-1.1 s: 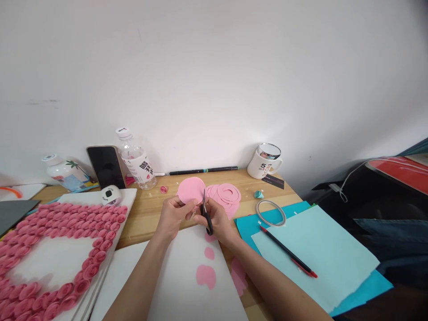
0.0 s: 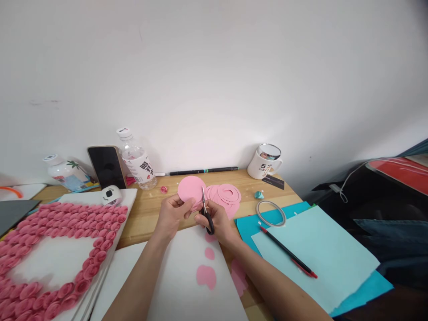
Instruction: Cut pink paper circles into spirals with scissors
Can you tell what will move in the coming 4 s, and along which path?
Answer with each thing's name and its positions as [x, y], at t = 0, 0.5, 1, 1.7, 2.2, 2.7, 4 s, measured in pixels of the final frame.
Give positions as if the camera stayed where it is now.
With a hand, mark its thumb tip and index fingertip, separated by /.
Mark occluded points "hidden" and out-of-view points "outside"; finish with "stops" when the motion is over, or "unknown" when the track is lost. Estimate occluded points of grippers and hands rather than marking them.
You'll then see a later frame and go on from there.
right hand: [193, 218]/[200, 213] [191, 220]/[200, 212] [192, 220]/[200, 212] [192, 218]/[200, 213] [193, 217]/[202, 202] stops

